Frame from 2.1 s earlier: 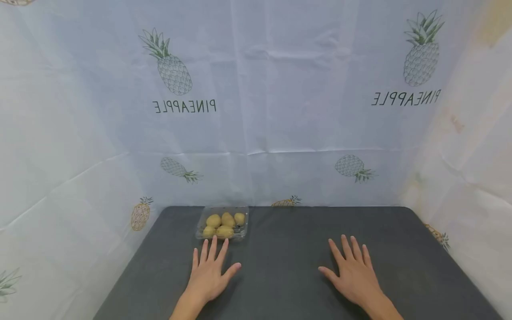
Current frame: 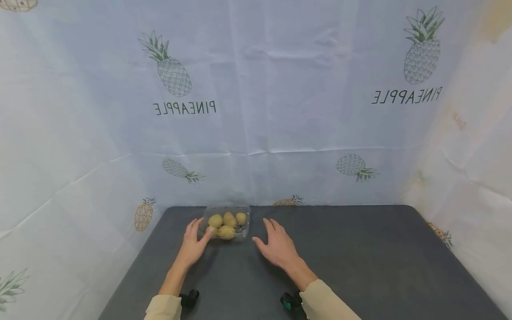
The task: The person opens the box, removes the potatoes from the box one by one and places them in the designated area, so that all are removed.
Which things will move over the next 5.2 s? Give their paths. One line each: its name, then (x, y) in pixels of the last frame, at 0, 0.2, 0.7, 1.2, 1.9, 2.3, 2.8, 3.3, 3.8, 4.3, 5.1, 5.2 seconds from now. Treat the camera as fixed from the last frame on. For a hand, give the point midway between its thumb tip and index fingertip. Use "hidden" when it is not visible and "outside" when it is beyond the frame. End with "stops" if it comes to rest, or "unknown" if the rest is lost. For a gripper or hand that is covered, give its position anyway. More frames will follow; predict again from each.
clear plastic clamshell box: (226, 224) (226, 223) (226, 223) (227, 223) (234, 224) (240, 224) (250, 225) (260, 226) (271, 225) (281, 227) (292, 230) (292, 230)
left hand: (205, 226) (205, 224) (206, 225) (207, 225) (214, 226) (222, 227) (231, 228) (241, 228) (252, 227) (262, 228) (273, 231) (274, 231)
right hand: (259, 231) (253, 229) (244, 226) (242, 225) (249, 227) (256, 227) (267, 229) (278, 229) (291, 229) (302, 230) (315, 235) (315, 235)

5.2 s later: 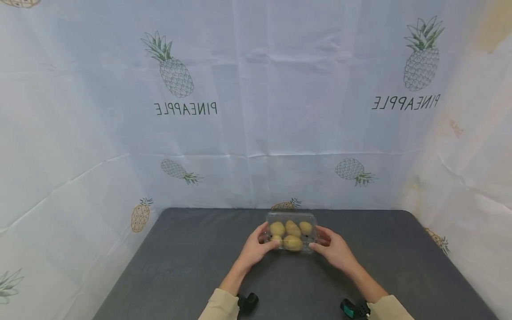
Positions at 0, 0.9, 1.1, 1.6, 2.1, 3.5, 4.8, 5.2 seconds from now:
right hand: (314, 239) (306, 239) (307, 240) (307, 237) (307, 234) (318, 216) (316, 207) (314, 208)

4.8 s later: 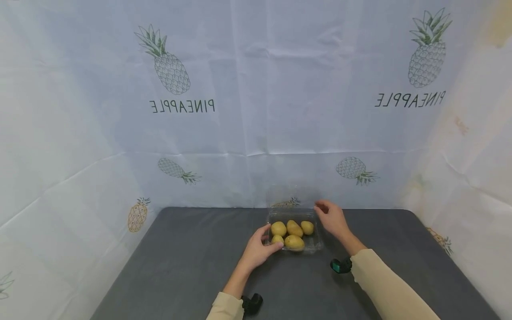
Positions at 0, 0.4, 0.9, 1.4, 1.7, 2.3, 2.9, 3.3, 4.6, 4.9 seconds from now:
right hand: (316, 207) (314, 208) (315, 212) (315, 214) (310, 216) (299, 229) (291, 238) (289, 242) (288, 239) (293, 239)

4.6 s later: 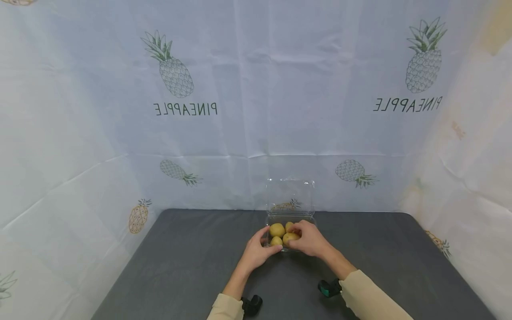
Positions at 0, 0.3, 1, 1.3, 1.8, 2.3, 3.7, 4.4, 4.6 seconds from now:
large oval yellow potato: (291, 240) (295, 239) (307, 238) (315, 235) (328, 225) stops
right hand: (289, 241) (293, 240) (304, 237) (313, 235) (326, 226) (329, 226) (321, 222) (305, 227) (298, 229)

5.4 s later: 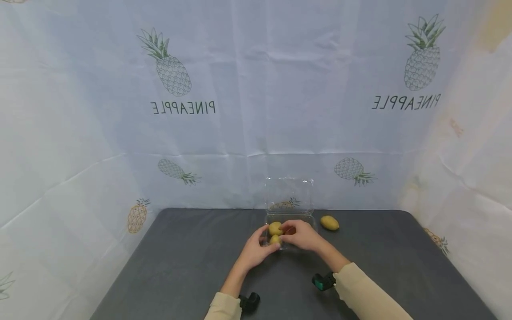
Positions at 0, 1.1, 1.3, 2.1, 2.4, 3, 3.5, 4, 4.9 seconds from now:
small yellow potato: (275, 240) (276, 241) (278, 240) (289, 237) (296, 236) (315, 232) (330, 232) (336, 233) (337, 237)
right hand: (279, 236) (276, 242) (278, 241) (289, 236) (296, 235) (317, 231) (333, 230) (338, 232) (339, 238)

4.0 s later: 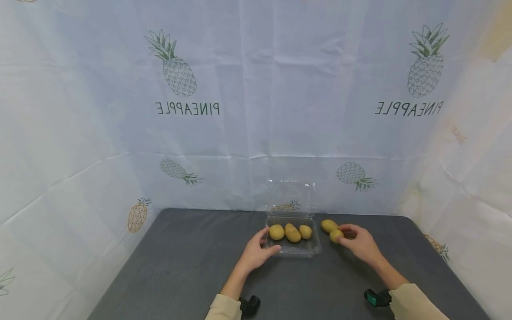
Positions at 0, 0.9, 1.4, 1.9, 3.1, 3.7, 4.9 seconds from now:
small yellow potato: (337, 236) (338, 241) (339, 247) (339, 247) hidden hidden hidden
right hand: (339, 236) (340, 242) (341, 244) (333, 238) (310, 231) (307, 232) (304, 237)

